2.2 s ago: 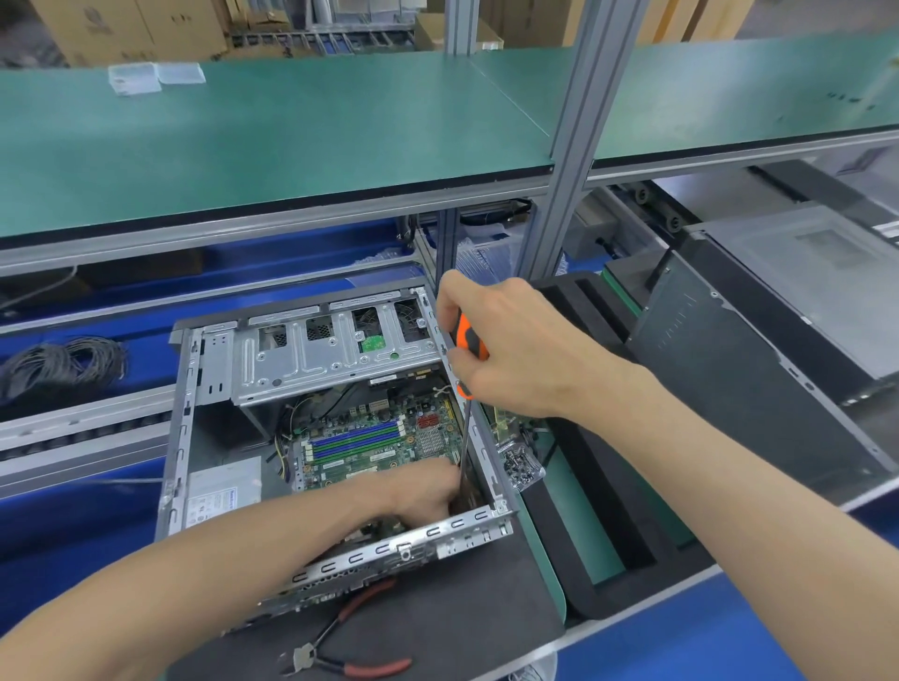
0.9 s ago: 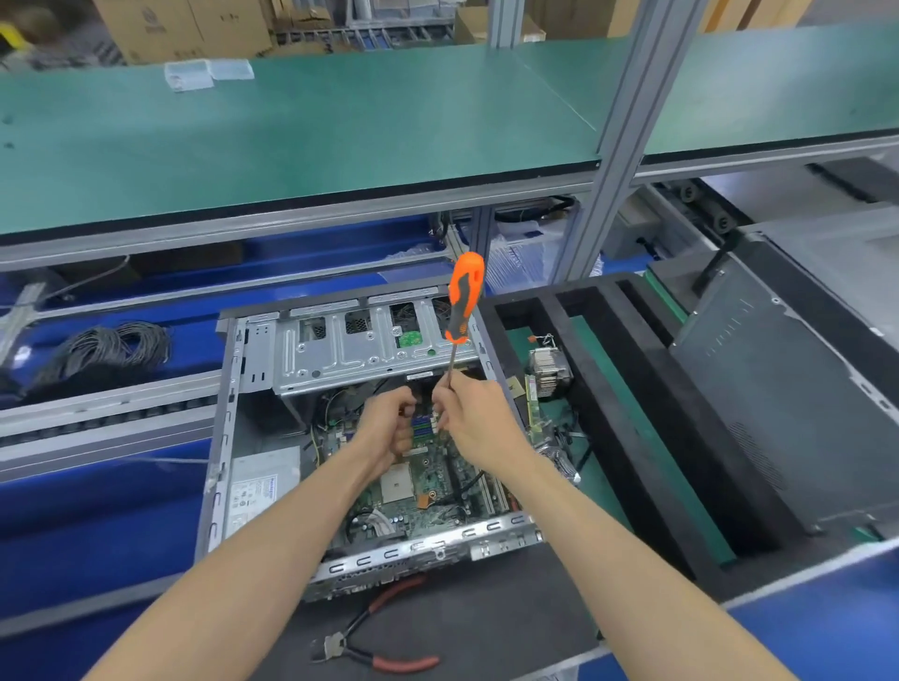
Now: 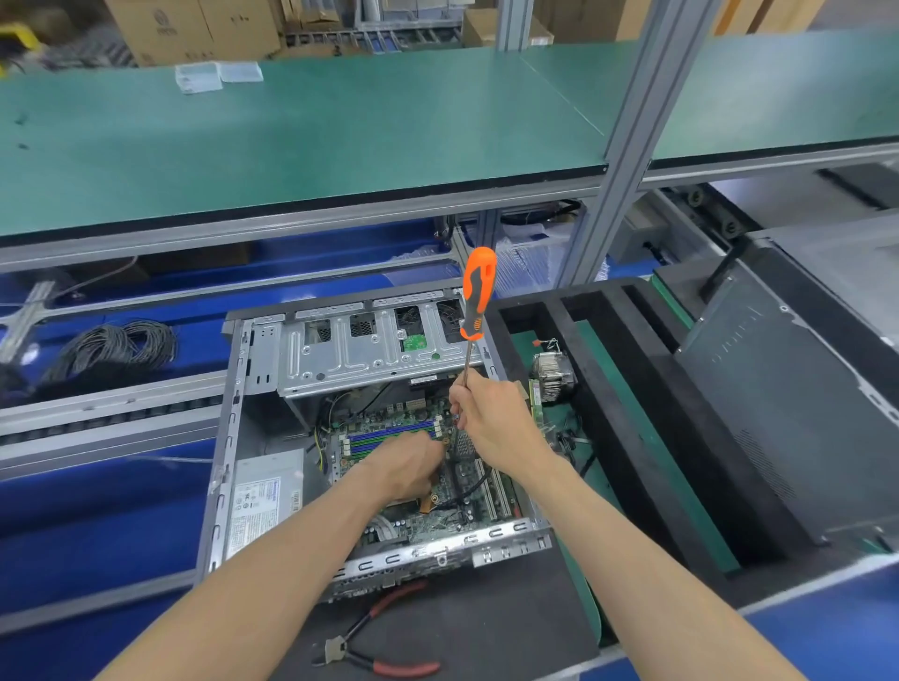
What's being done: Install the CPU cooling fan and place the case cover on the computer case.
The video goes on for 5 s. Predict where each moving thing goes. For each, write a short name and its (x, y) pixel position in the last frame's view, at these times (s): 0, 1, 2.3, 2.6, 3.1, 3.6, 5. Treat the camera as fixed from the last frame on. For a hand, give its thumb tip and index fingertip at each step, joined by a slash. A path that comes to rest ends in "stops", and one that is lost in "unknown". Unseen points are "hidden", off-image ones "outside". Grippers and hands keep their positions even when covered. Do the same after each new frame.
orange-handled long screwdriver: (469, 344) (470, 335) (491, 269) (537, 281) (526, 439) (551, 584) (531, 470)
left hand: (426, 474)/(419, 469) (432, 464)/(438, 461) (433, 433)/(418, 440) (436, 443)/(424, 452) (437, 450)/(433, 464) (437, 450)/(427, 464) (626, 400)/(613, 415)
right hand: (461, 384)/(459, 404) (463, 376)/(461, 405) (491, 324)/(484, 364) (554, 335)/(553, 377) (569, 500)/(571, 513) (555, 530)/(552, 539) (607, 408)/(573, 395)

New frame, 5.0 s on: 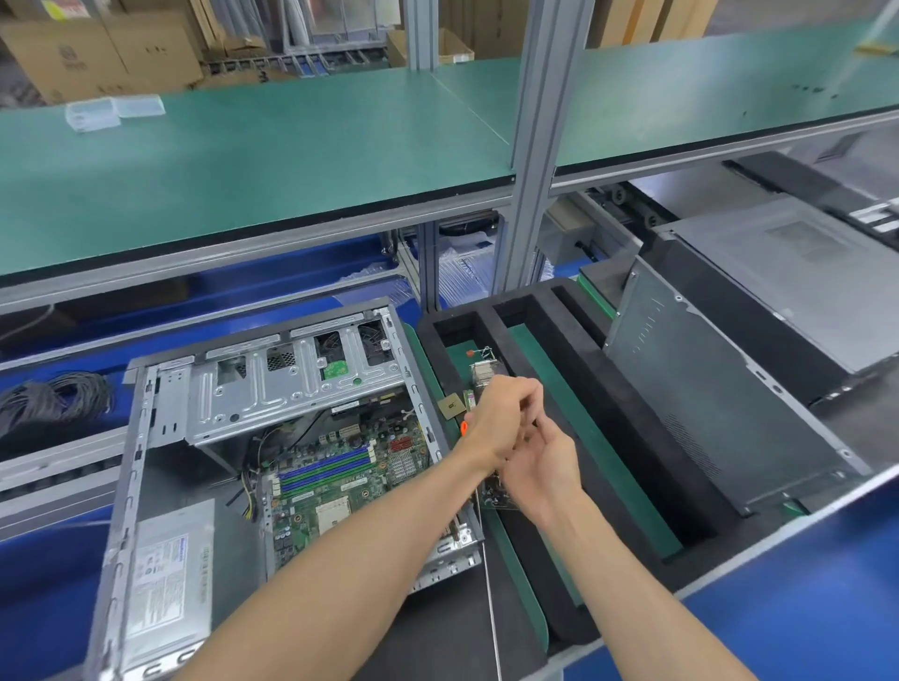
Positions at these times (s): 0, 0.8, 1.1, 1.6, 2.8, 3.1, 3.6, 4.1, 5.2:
clear plastic tray of screws: (493, 491) (493, 491) (499, 481) (499, 483) (550, 503) (547, 510) (544, 506) (539, 512) (539, 512)
black cable with orange connector: (413, 506) (413, 506) (413, 506) (413, 506) (413, 506) (413, 506) (413, 506) (413, 506) (366, 537)
left hand: (535, 405)/(524, 421) (523, 369)/(543, 390) (499, 398)/(509, 406) (486, 428)/(486, 427) (530, 465)/(532, 467) (533, 485)/(531, 470) (537, 475)/(533, 456) (509, 392)/(515, 394) (343, 557)/(337, 558)
right hand: (528, 412)/(495, 404) (527, 444)/(507, 463) (516, 484)/(504, 485) (523, 471)/(508, 466) (578, 520)/(567, 521) (574, 538)/(569, 527) (574, 530)/(569, 490) (509, 407)/(511, 405) (391, 516)/(372, 517)

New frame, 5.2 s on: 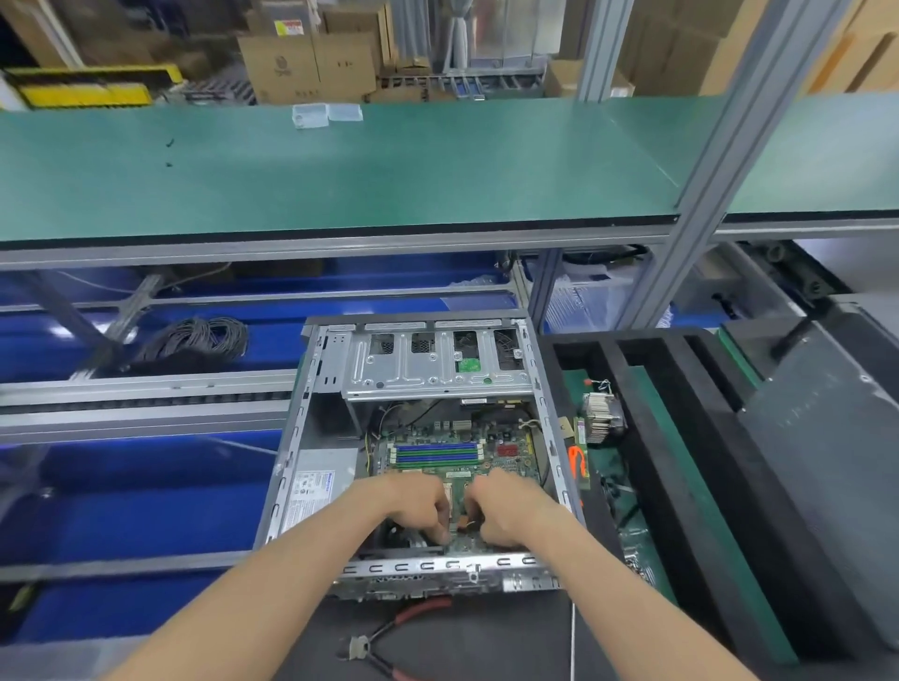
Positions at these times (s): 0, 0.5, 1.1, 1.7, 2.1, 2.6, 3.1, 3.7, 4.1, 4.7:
green motherboard: (457, 489) (457, 489) (457, 489) (457, 495) (457, 494) (451, 493) (453, 488) (452, 486) (449, 482) (447, 468)
black cable with orange connector: (471, 525) (478, 529) (499, 527) stops
left hand: (444, 536)/(438, 535) (423, 495)/(414, 490) (454, 466)/(441, 427) (458, 471)/(442, 437) (455, 469)/(438, 446) (451, 458)/(428, 428) (456, 431)/(427, 418) (424, 463)/(415, 434) (421, 454)/(404, 447) (420, 437)/(405, 431)
right hand: (496, 513)/(476, 509) (475, 510)/(498, 501) (476, 466)/(474, 424) (488, 470)/(467, 421) (480, 467)/(468, 420) (439, 445)/(474, 433) (467, 454)/(464, 438) (457, 452)/(470, 440) (468, 438)/(481, 426) (450, 551)/(447, 510)

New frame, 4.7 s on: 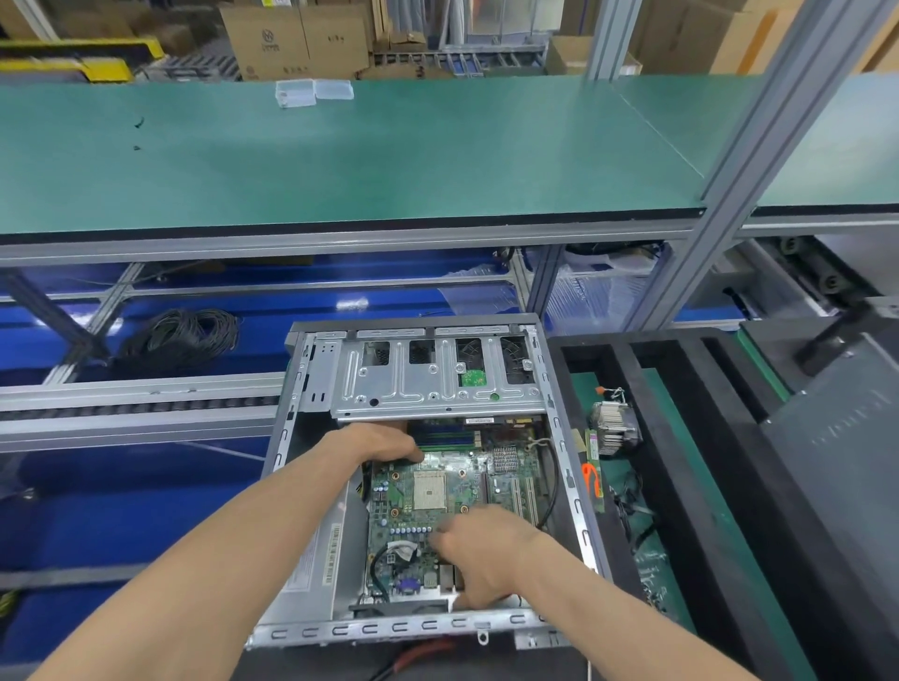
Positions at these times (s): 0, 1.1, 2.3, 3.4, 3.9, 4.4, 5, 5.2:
black power cable with white tag: (396, 555) (396, 555) (385, 586) (382, 586) (356, 559) (356, 550) (358, 557) (358, 557)
left hand: (419, 456)/(402, 451) (426, 520)/(427, 506) (401, 582)/(407, 559) (406, 535)/(406, 539) (377, 489)/(377, 493) (377, 540)/(374, 492) (361, 512)/(391, 485) (355, 509)/(393, 488)
right hand: (454, 591)/(450, 541) (476, 566)/(472, 552) (465, 589)/(464, 569) (454, 572)/(474, 548) (472, 561)/(480, 559) (483, 563)/(487, 562) (463, 544)/(457, 545) (468, 544)/(459, 547)

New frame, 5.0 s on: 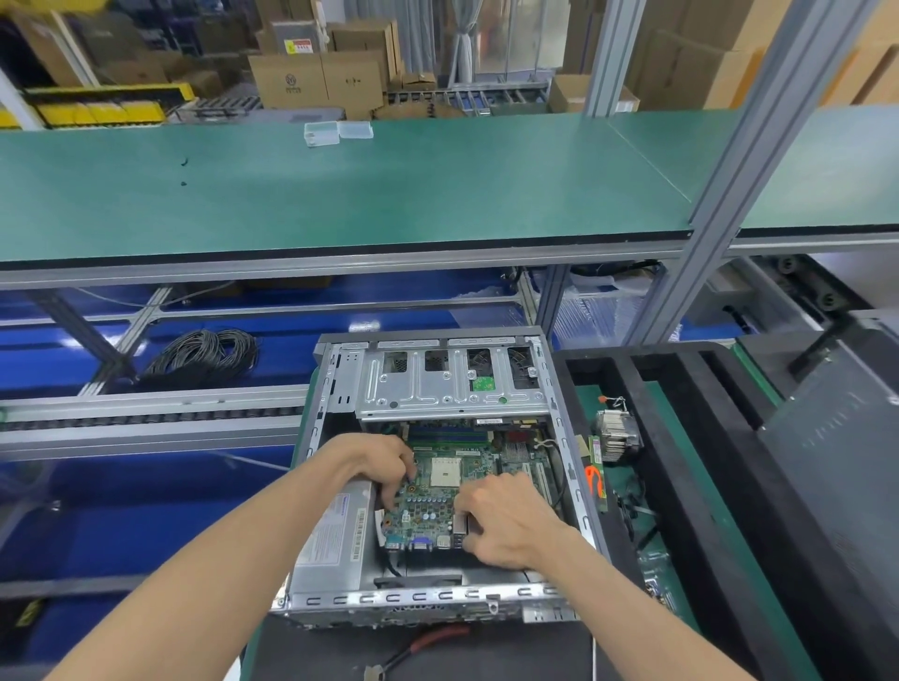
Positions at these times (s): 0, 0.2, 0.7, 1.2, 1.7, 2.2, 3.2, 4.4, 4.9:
green motherboard: (464, 475) (464, 473) (462, 471) (464, 461) (460, 462) (461, 453) (462, 456) (468, 469) (458, 466)
black cable with orange connector: (556, 484) (556, 484) (556, 484) (556, 484) (556, 484) (556, 484) (556, 484) (527, 499) (501, 483)
left hand: (382, 502)/(409, 481) (376, 500)/(410, 483) (387, 493)/(384, 489) (430, 539)/(442, 528) (460, 530)/(452, 523) (422, 489)/(447, 455) (411, 471)/(439, 443) (385, 480)/(418, 453) (385, 481)/(418, 450)
right hand: (475, 529)/(469, 531) (479, 529)/(471, 531) (483, 527)/(470, 528) (462, 518)/(474, 506) (452, 501)/(461, 492) (460, 489)/(461, 470) (478, 495)/(466, 451) (561, 483)/(536, 483) (499, 478)/(506, 493)

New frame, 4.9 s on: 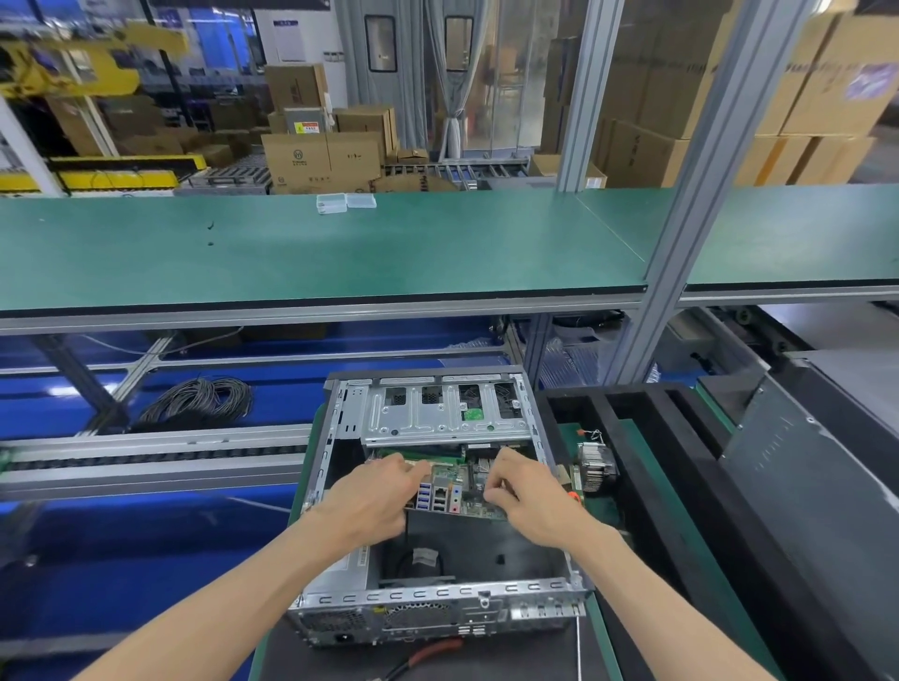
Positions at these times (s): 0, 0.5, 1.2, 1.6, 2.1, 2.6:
green motherboard: (452, 480) (454, 486) (450, 467) (440, 442) (437, 403) (479, 372)
black cable with orange connector: (489, 484) (524, 431) (527, 445) (550, 458) (466, 518) (545, 532)
left hand: (388, 494)/(418, 468) (385, 499)/(416, 473) (366, 469)/(385, 466) (379, 454)/(377, 441) (381, 427)/(376, 413) (413, 402)/(414, 391)
right hand: (488, 487)/(494, 499) (533, 436)/(528, 448) (536, 463)/(540, 478) (539, 465)/(557, 485) (473, 512)/(477, 518) (590, 379)/(547, 386)

